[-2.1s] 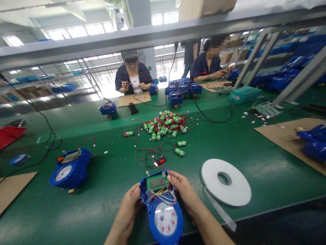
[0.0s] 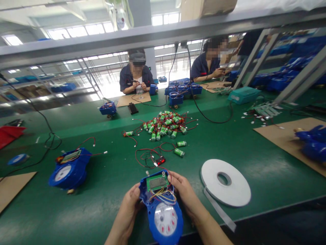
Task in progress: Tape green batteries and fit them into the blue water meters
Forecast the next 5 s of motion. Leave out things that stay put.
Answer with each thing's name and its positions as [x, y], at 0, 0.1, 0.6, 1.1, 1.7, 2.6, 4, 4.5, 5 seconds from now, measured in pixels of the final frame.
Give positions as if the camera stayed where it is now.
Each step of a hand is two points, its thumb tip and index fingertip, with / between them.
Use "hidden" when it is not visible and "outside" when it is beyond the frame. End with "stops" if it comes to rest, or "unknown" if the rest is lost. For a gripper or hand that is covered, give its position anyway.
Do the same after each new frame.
blue water meter: [162, 210] [162, 209] [163, 208] [160, 198] [161, 205] [159, 204] stops
green battery with red lead: [128, 133] [128, 133] [128, 133] [128, 133] [128, 133] [128, 133] [121, 134] [141, 163] outside
white double-sided tape roll: [225, 182] [225, 182] [225, 182] [225, 182] [225, 182] [225, 182] hidden [230, 192] [249, 233]

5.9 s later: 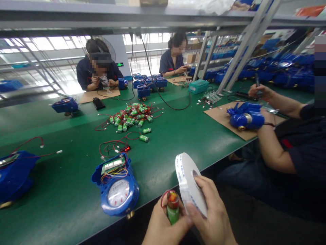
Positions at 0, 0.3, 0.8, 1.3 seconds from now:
green battery with red lead: [173, 208] [169, 195] [169, 192] [167, 191]
white double-sided tape roll: [191, 185] [198, 186] [196, 191] [193, 190]
left hand: [196, 215]/[184, 208] [172, 200]/[173, 183] [169, 198]/[168, 183] [169, 198]/[168, 186]
right hand: [189, 202]/[193, 179] [196, 199]/[198, 180] [195, 212]/[194, 187] [195, 211]/[191, 190]

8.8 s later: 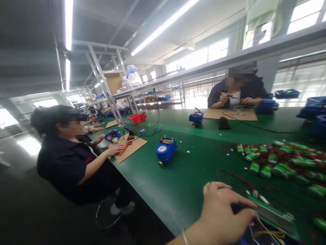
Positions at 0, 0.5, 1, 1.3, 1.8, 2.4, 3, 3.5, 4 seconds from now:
blue water meter: [257, 233] [257, 233] outside outside outside outside outside outside outside
green battery with red lead: hidden hidden hidden [246, 216] [243, 222] [239, 221] [237, 220] stops
left hand: [261, 212]/[258, 204] [228, 212]/[219, 190] [247, 231]/[226, 202] outside/[231, 207] outside/[229, 205] [252, 244]/[233, 205] outside/[235, 206] [250, 243]/[229, 204] [218, 203]/[225, 201]

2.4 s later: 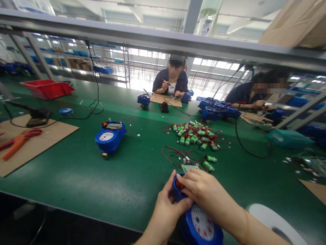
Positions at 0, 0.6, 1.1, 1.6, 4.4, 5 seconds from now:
blue water meter: [198, 212] [197, 213] [193, 210] [190, 211] [188, 193] [191, 213]
left hand: [192, 199]/[175, 172] [192, 200]/[176, 172] [191, 200]/[172, 172] [169, 177]/[171, 172] [189, 189]/[170, 170] [191, 198]/[182, 187]
right hand: [183, 187]/[179, 185] [182, 190]/[179, 184] outside/[211, 224] [247, 244]/[235, 229] [198, 180]/[197, 178] [204, 193]/[191, 183]

